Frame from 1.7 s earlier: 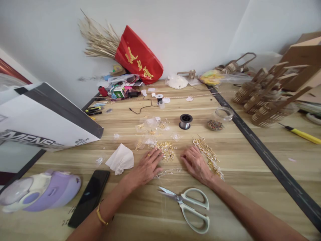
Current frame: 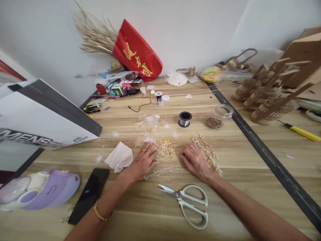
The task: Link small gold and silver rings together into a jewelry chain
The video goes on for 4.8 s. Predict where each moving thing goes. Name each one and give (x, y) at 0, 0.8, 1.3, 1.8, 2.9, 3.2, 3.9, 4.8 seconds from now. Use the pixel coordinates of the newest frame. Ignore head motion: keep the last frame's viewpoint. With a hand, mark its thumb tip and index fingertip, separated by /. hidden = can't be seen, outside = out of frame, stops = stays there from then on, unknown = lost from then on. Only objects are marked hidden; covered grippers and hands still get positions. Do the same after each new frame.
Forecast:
left hand: (158, 162)/(159, 152) (157, 165)/(158, 154) (155, 165)/(158, 155) (155, 164)/(158, 155) (155, 164)/(156, 151) (155, 164)/(157, 152) (156, 147)/(155, 150) (155, 145)/(154, 146)

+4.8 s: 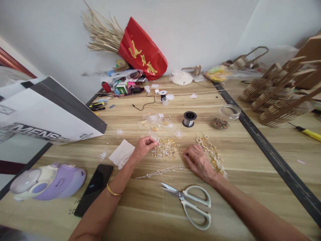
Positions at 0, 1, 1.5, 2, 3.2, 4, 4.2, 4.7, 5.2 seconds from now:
left hand: (159, 143)/(157, 145) (159, 158)/(160, 159) (162, 156)/(166, 159) (163, 158)/(166, 155) (160, 163)/(162, 165) (162, 162)/(163, 165) (160, 162)/(162, 166) (158, 161)/(159, 164) (153, 160)/(154, 163)

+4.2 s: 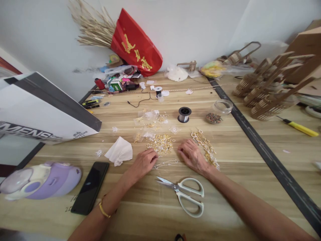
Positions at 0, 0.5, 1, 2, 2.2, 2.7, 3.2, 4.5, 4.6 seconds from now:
left hand: (156, 157)/(158, 161) (153, 157)/(155, 159) (149, 156)/(150, 158) (172, 153)/(173, 155) (173, 154)/(173, 156) (172, 154)/(173, 158) (169, 152)/(171, 155) (163, 148)/(162, 151) (163, 147)/(162, 151)
right hand: (180, 151)/(179, 154) (180, 151)/(179, 154) (180, 151)/(179, 154) (179, 155)/(177, 156) (177, 158)/(173, 153) (177, 157)/(174, 156) (178, 156)/(175, 156) stops

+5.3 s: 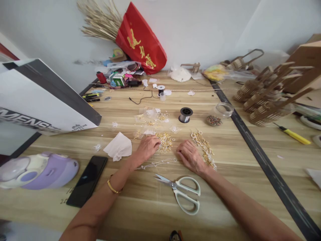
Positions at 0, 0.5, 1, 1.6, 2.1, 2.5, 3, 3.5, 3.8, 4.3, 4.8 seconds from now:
left hand: (159, 144)/(160, 146) (160, 144)/(161, 147) (148, 137)/(150, 138) (145, 142)/(147, 143) (142, 142)/(145, 144) (143, 142)/(145, 144) (148, 142)/(149, 145) (142, 139)/(145, 141) (147, 140)/(148, 142) stops

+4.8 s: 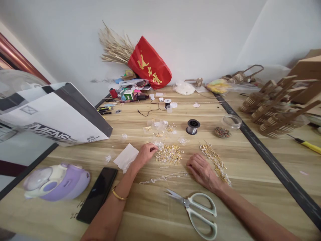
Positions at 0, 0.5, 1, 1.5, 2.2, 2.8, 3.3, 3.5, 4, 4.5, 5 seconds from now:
thin beaded jewelry chain: (165, 177) (165, 177) (165, 177) (165, 177) (165, 177) (165, 177) (175, 174) stops
left hand: (157, 150)/(159, 151) (158, 152)/(160, 155) (158, 151)/(159, 155) (178, 165)/(179, 170) (178, 165)/(178, 167) (178, 166)/(180, 169) (180, 164)/(183, 166) (183, 165)/(184, 165) (185, 167)/(183, 164) stops

